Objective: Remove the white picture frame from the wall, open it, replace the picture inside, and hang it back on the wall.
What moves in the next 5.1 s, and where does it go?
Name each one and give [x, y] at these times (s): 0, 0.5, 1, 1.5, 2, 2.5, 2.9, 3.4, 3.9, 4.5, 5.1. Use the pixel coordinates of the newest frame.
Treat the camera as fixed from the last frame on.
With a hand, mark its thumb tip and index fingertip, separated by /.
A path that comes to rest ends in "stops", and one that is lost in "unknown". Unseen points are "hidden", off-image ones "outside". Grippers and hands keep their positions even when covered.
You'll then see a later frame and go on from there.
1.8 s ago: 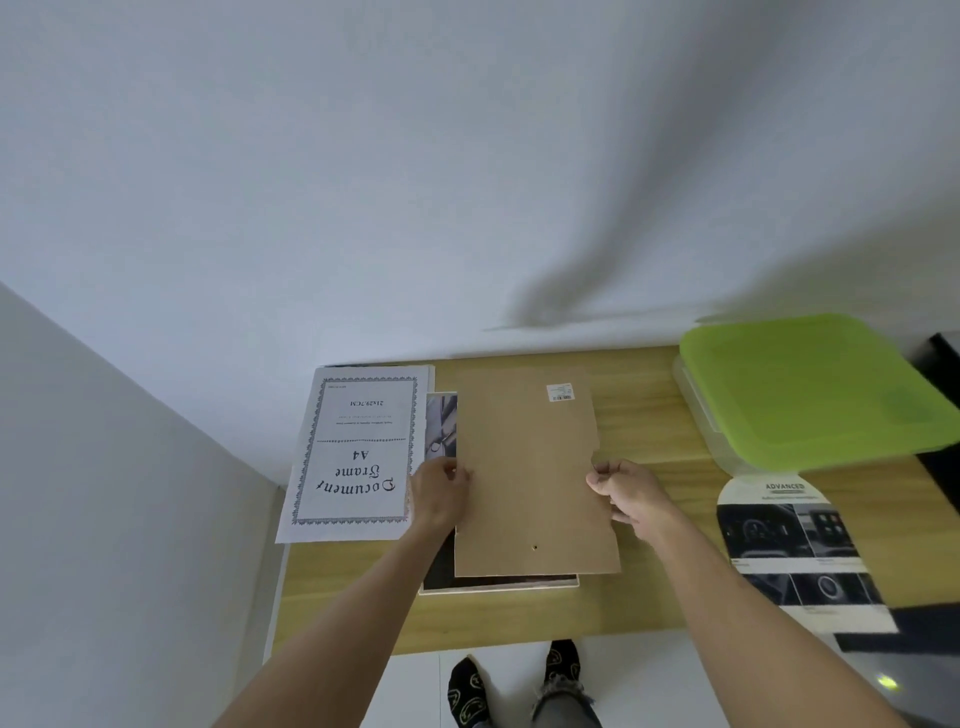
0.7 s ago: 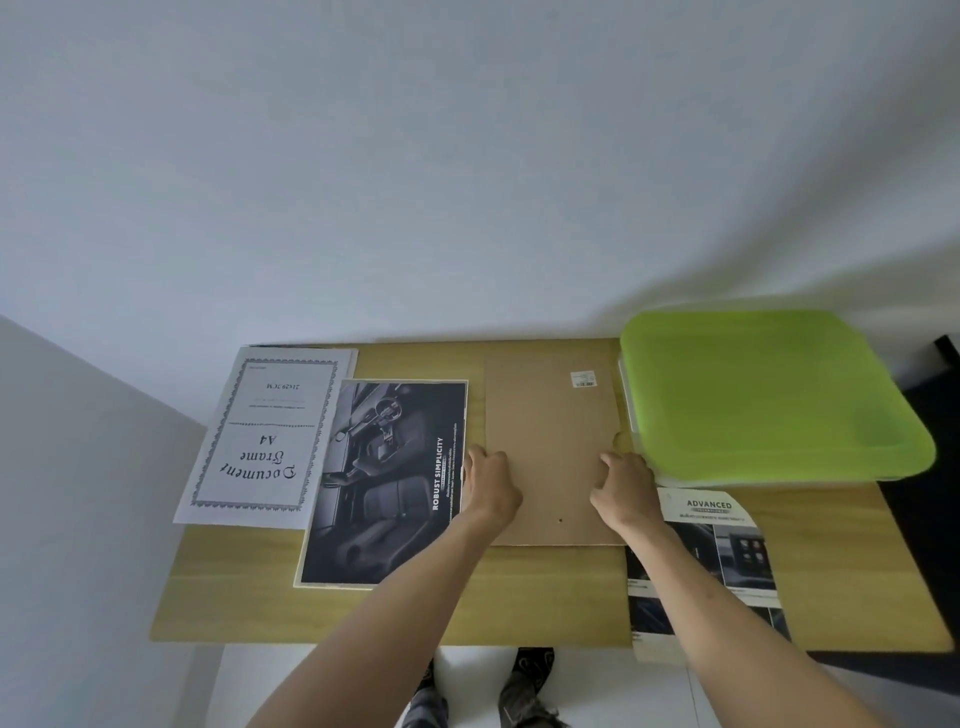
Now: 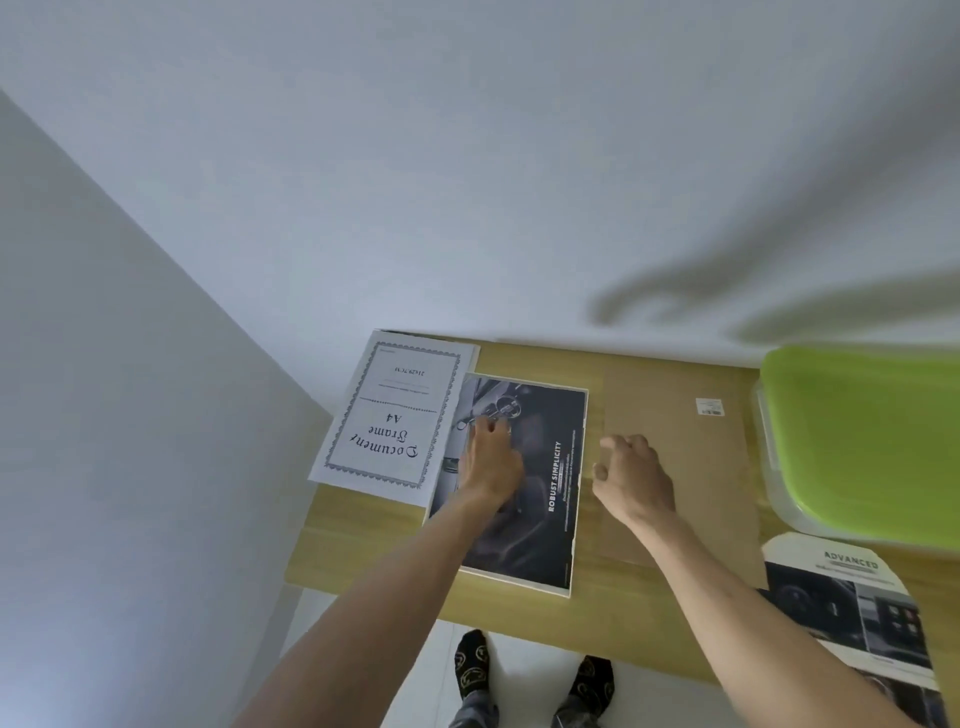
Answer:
dark car interior picture: [518, 477] [518, 477] [512, 476] [511, 479] [511, 478] [550, 445] [583, 457] [648, 526] [828, 637] [867, 636] [864, 630]
left hand: [510, 452]/[506, 427] [479, 485]/[451, 456] [477, 490]/[455, 460] [455, 476]/[464, 469] [453, 483]/[456, 469] [471, 462]/[441, 440] [496, 458]/[482, 414] [561, 490]/[544, 422] [730, 573]/[735, 564] [822, 614]/[809, 559] [839, 659]/[832, 611]
right hand: [604, 466]/[607, 441] [543, 485]/[573, 470] [538, 496]/[580, 472] [544, 494]/[562, 493] [539, 474]/[551, 480] [589, 469]/[592, 459] [625, 497]/[629, 484] [774, 597]/[765, 564] outside outside outside

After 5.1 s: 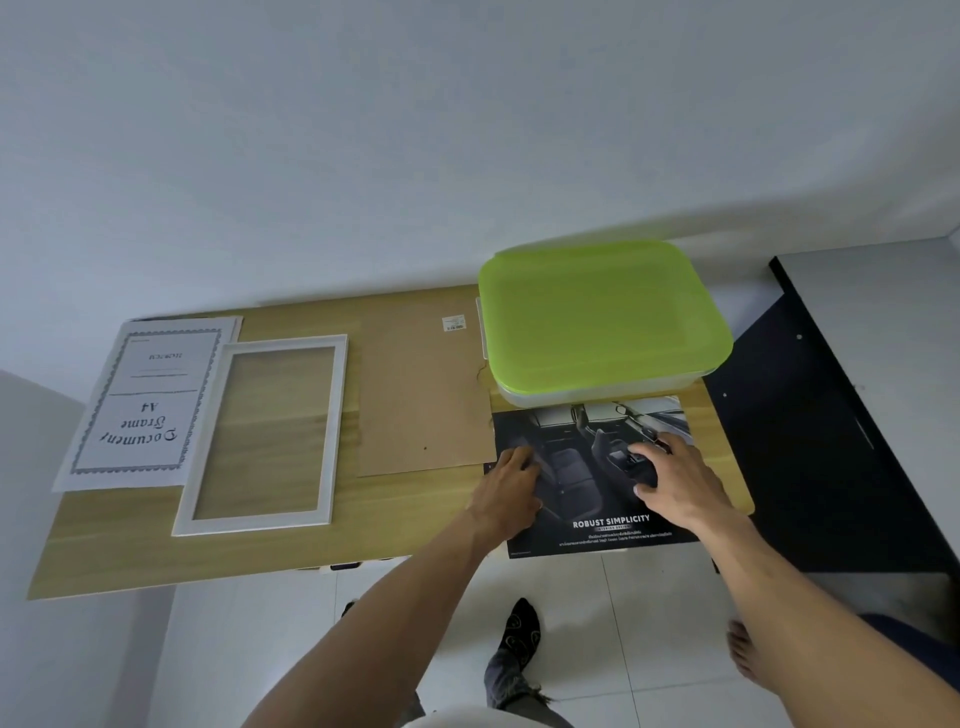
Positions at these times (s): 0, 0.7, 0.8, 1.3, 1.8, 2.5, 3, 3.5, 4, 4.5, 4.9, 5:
"Document Frame A4" paper sheet: [150, 401] [150, 401] [150, 401] [150, 401] [144, 400] [94, 303] [211, 373] [266, 435] stops
left hand: [538, 497]/[538, 462] [330, 425]/[324, 402] [277, 421]/[272, 399] [147, 458]/[135, 422] [128, 453]/[134, 438] outside [108, 341]/[115, 330] [180, 448]/[193, 438] [193, 435]/[205, 420] [196, 433]/[207, 415] [212, 449]/[208, 410] [213, 451]/[210, 413]
right hand: [635, 486]/[633, 444] [377, 429]/[387, 400] [324, 422]/[334, 394] [161, 453]/[171, 421] [169, 475]/[178, 431] [118, 276]/[131, 301] [245, 370]/[251, 357] [306, 433]/[320, 421] [309, 431]/[334, 404] stops

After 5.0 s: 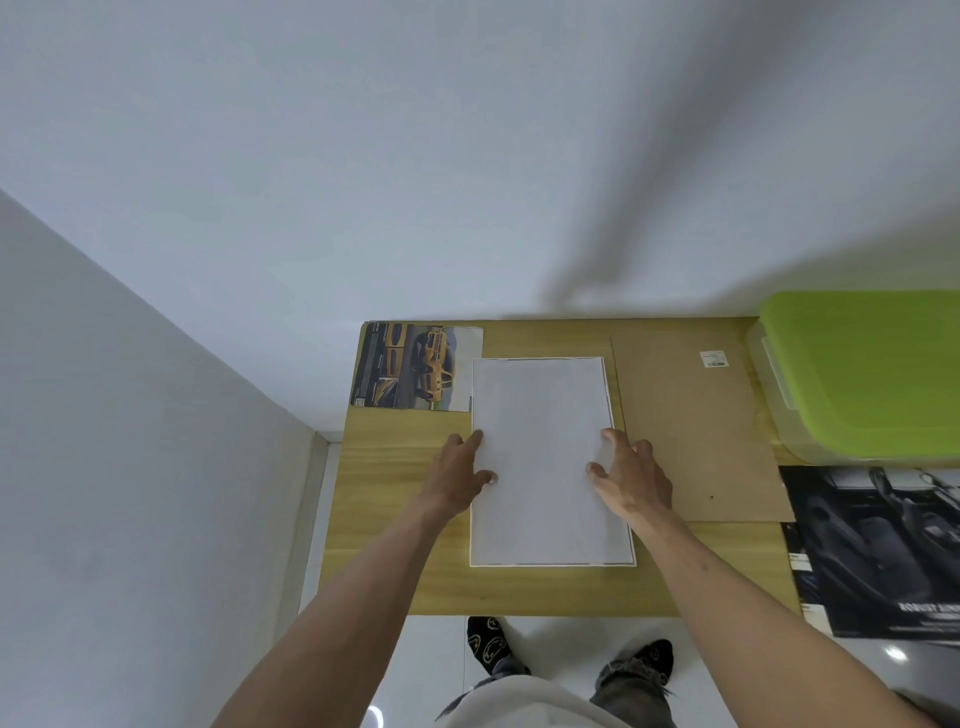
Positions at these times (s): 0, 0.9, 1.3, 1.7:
left hand: [493, 473]/[477, 429] [676, 436]/[649, 409] [673, 434]/[651, 427] [668, 425]/[659, 395]
right hand: [596, 462]/[607, 436] [747, 445]/[760, 422] [745, 451]/[757, 425] [743, 433]/[760, 421]

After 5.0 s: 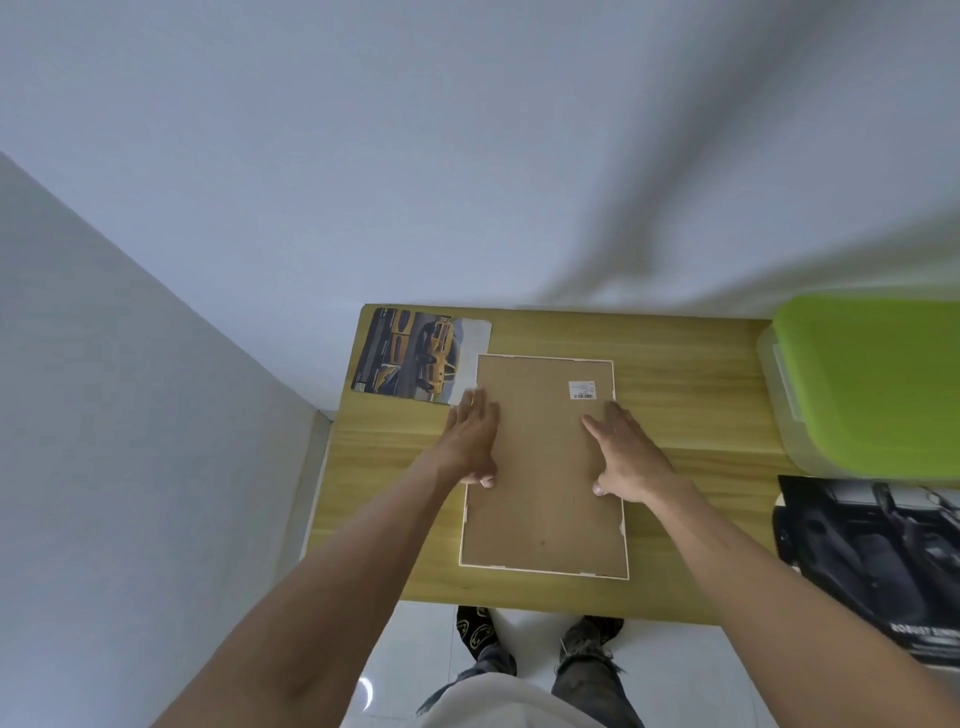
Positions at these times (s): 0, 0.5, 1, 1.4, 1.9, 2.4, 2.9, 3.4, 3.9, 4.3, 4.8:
large brown backing board: [545, 461] [562, 461] [637, 412] hidden hidden hidden hidden hidden hidden hidden hidden
large white picture frame: [545, 462] [562, 461] [623, 408] [869, 419] outside outside outside outside outside outside outside
"Document Frame A4" paper sheet: hidden hidden hidden hidden [954, 275] outside outside outside outside outside outside
left hand: [489, 478]/[489, 392] [502, 441]/[493, 419] [609, 410]/[591, 338] [891, 485]/[915, 384] outside outside outside outside outside outside outside
right hand: [598, 487]/[589, 408] [612, 463]/[627, 438] [698, 389]/[711, 355] [945, 352]/[919, 356] outside unknown

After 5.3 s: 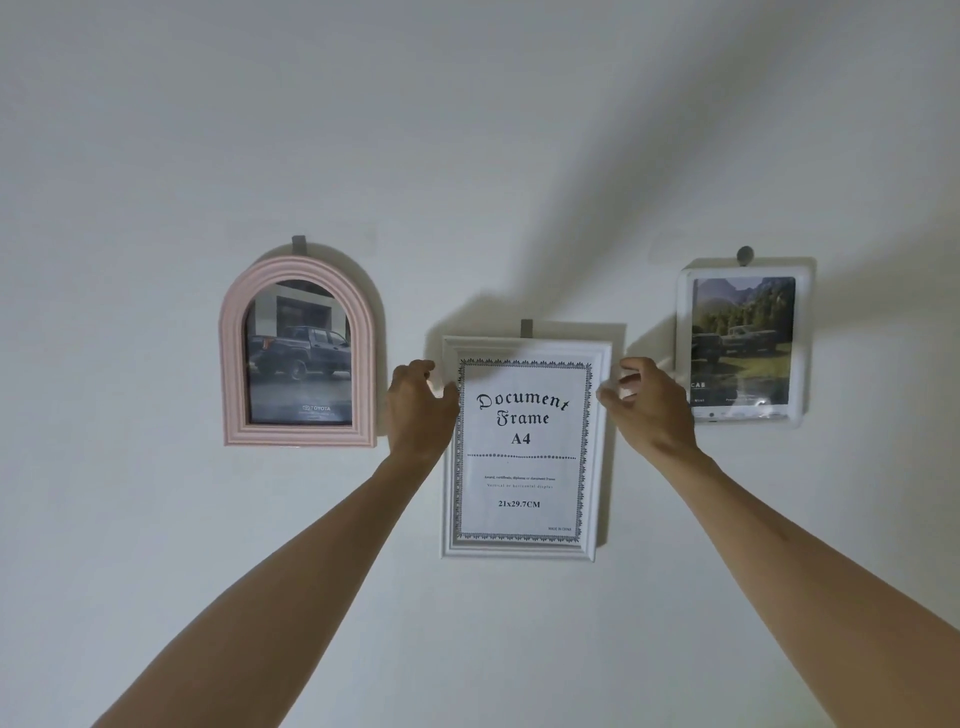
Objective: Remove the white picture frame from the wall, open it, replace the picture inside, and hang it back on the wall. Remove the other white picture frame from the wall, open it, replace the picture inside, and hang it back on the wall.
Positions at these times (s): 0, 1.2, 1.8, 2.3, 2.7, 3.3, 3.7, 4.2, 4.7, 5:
small white picture frame: [742, 344] [744, 346] [722, 405] [580, 607] outside outside outside outside outside outside
truck landscape picture with specifications on back: [742, 344] [745, 346] [722, 403] [580, 606] outside hidden hidden hidden hidden hidden
left hand: [450, 385]/[432, 367] [693, 373]/[689, 352] [671, 426]/[651, 401] [518, 627]/[516, 599] outside outside outside outside outside outside
right hand: [602, 387]/[619, 367] [805, 362]/[809, 350] [790, 422]/[794, 405] [649, 638]/[654, 617] outside outside outside outside outside outside

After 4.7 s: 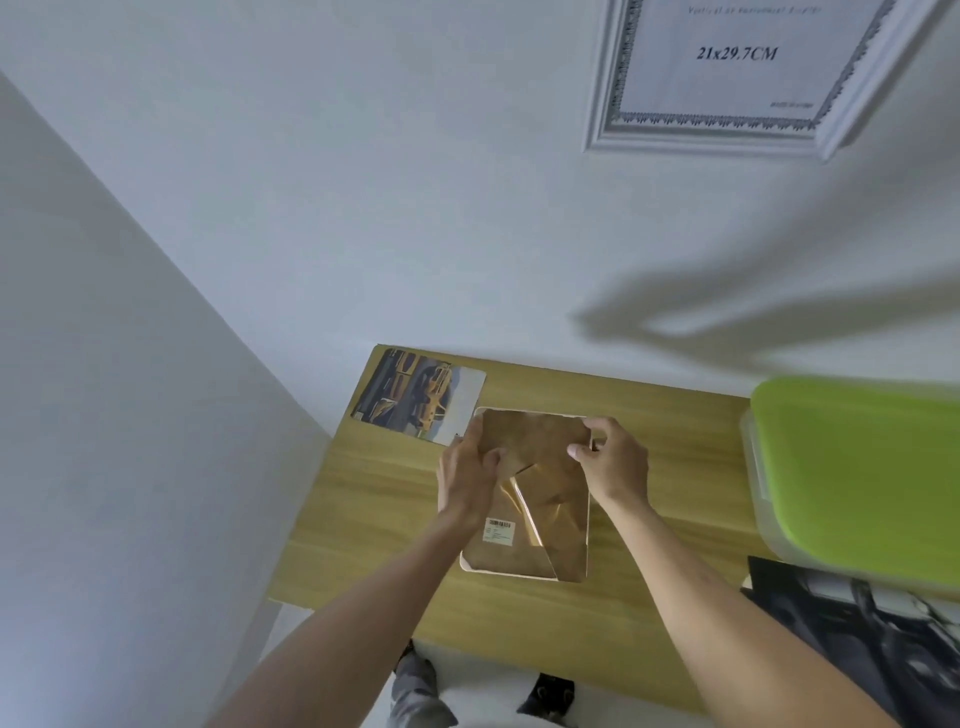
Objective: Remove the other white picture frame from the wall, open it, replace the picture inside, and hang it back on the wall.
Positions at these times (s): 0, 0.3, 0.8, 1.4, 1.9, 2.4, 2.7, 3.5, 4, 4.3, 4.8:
small white picture frame: [526, 492] [519, 503] [510, 512] stops
small worn brown backing with stand: [526, 492] [519, 503] [510, 502] [513, 511] [521, 489] [637, 478] [674, 477] stops
left hand: [496, 447]/[480, 403] [485, 448]/[477, 428] [482, 442]/[473, 444] [472, 470]/[470, 465] [483, 453]/[473, 449] [599, 501]/[598, 453] [639, 517]/[631, 461] [584, 477]/[583, 444] [475, 517]/[462, 509] [473, 515]/[457, 497] [468, 513]/[458, 498]
right hand: [574, 445]/[585, 422] [570, 459]/[578, 440] [555, 483]/[559, 482] [564, 484]/[563, 481] [566, 490]/[582, 441] [671, 497]/[676, 473] [706, 509]/[709, 507] [638, 496]/[644, 476] [550, 524]/[565, 508] [529, 545]/[561, 510] [528, 542]/[550, 519]

